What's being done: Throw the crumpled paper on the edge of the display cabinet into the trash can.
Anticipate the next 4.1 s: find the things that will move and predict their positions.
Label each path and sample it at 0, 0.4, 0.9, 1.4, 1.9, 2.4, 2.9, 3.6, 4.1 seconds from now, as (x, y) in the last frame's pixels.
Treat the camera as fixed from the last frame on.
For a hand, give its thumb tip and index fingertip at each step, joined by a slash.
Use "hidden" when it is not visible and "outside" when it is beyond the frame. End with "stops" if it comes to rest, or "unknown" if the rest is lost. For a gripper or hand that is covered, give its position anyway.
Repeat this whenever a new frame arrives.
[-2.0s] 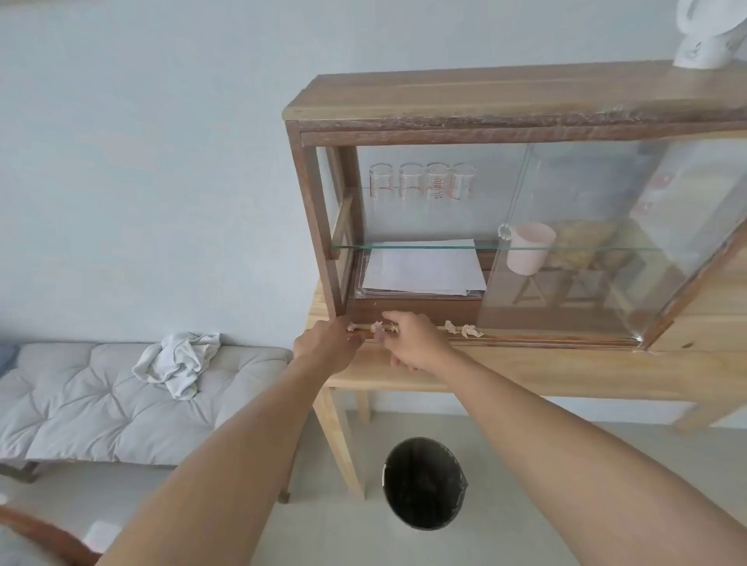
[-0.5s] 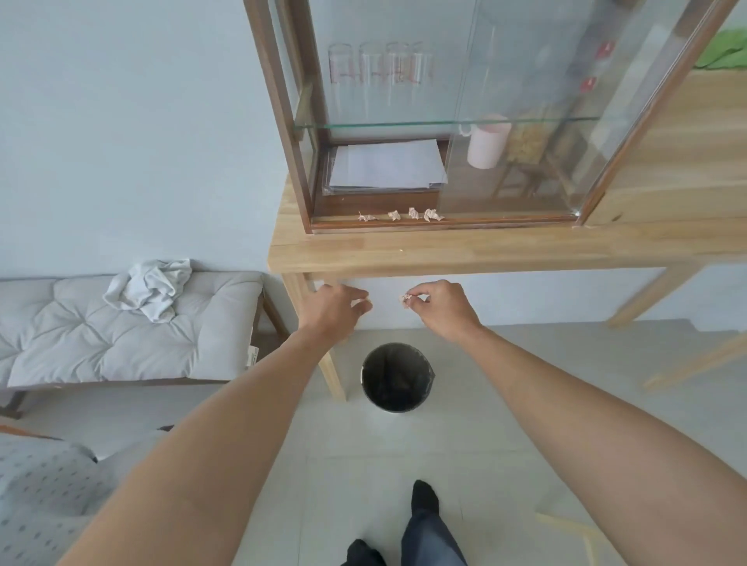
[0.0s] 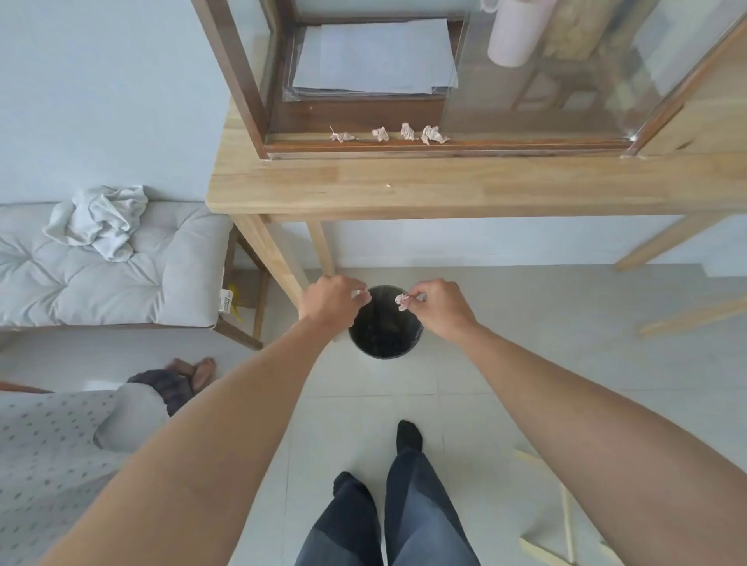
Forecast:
crumpled paper scrap: (357, 293) (372, 283) hidden hidden hidden hidden hidden hidden hidden
crumpled paper scrap: (341, 137) (341, 137) (341, 137) (341, 137) (341, 137) (341, 139) (341, 149) (343, 250) (366, 279)
crumpled paper scrap: (381, 134) (381, 134) (381, 134) (381, 134) (381, 134) (381, 134) (397, 144) (408, 246) (411, 278)
left hand: (367, 288)/(366, 286) (376, 285)/(375, 280) (377, 286)/(368, 276) (351, 267)/(341, 244) (318, 187)/(305, 164) (352, 134)/(341, 117) (343, 140)/(344, 140) (340, 245)/(346, 241) (361, 275)/(369, 276)
right hand: (403, 298)/(405, 309) (408, 292)/(405, 298) (414, 278)/(417, 273) (399, 257)/(408, 246) (385, 176)/(382, 167) (378, 128)/(380, 119) (392, 142)/(386, 145) (405, 242)/(402, 241) (410, 276)/(407, 280)

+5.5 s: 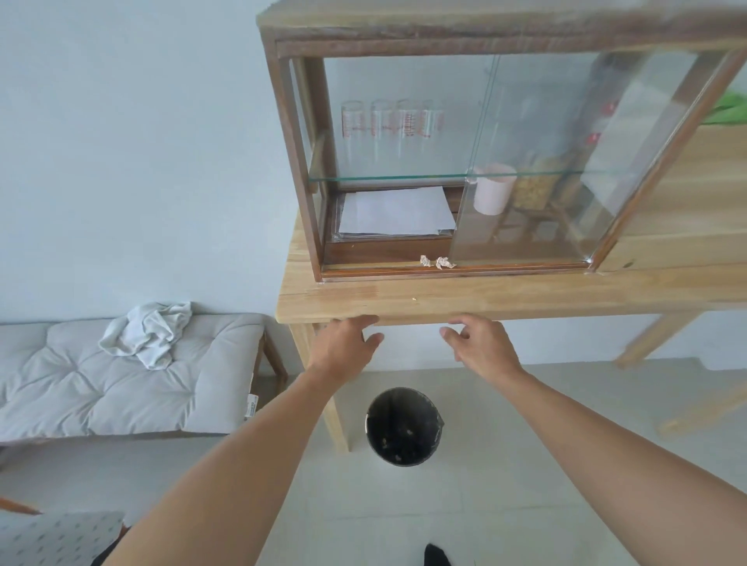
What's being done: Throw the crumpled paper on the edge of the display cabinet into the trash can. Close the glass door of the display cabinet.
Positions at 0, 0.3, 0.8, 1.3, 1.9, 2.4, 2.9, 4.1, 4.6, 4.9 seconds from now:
crumpled paper scrap: (425, 260) (425, 260) (425, 260) (422, 266) (397, 325) (387, 369) (401, 369) hidden hidden hidden
crumpled paper scrap: (445, 263) (445, 263) (444, 263) (445, 269) (439, 324) (426, 379) (425, 375) hidden hidden hidden
left hand: (382, 329)/(377, 313) (382, 295)/(377, 280) (424, 261)/(419, 249) (427, 264)/(424, 262) (403, 322)/(397, 321) (391, 365)/(392, 363) (403, 366)/(400, 363) (395, 280)/(380, 259) (381, 266)/(355, 218) (347, 247)/(298, 194)
right hand: (444, 326)/(446, 322) (446, 289)/(446, 285) (442, 266)/(437, 251) (448, 267)/(440, 263) (440, 323)/(436, 324) (427, 378)/(430, 380) (424, 377)/(430, 375) (480, 278)/(482, 286) (491, 256)/(493, 215) (519, 205)/(507, 131)

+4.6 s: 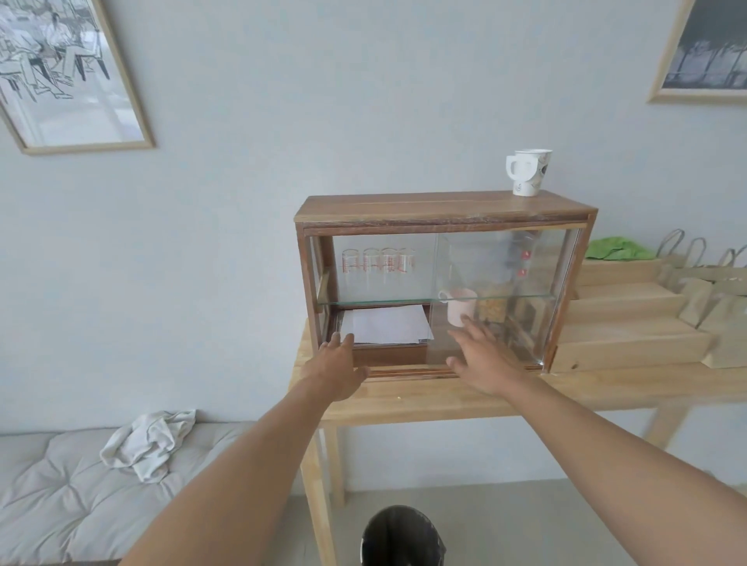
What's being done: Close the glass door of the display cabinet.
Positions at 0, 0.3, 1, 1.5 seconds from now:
sliding glass cabinet door: (496, 300) (499, 300) (444, 304) (385, 311)
left hand: (369, 366)/(350, 331) (344, 352)/(309, 314) (340, 351)/(304, 307) (334, 352)/(305, 304)
right hand: (450, 358)/(451, 328) (468, 321)/(450, 274) (420, 310)/(401, 263) (367, 308)/(340, 264)

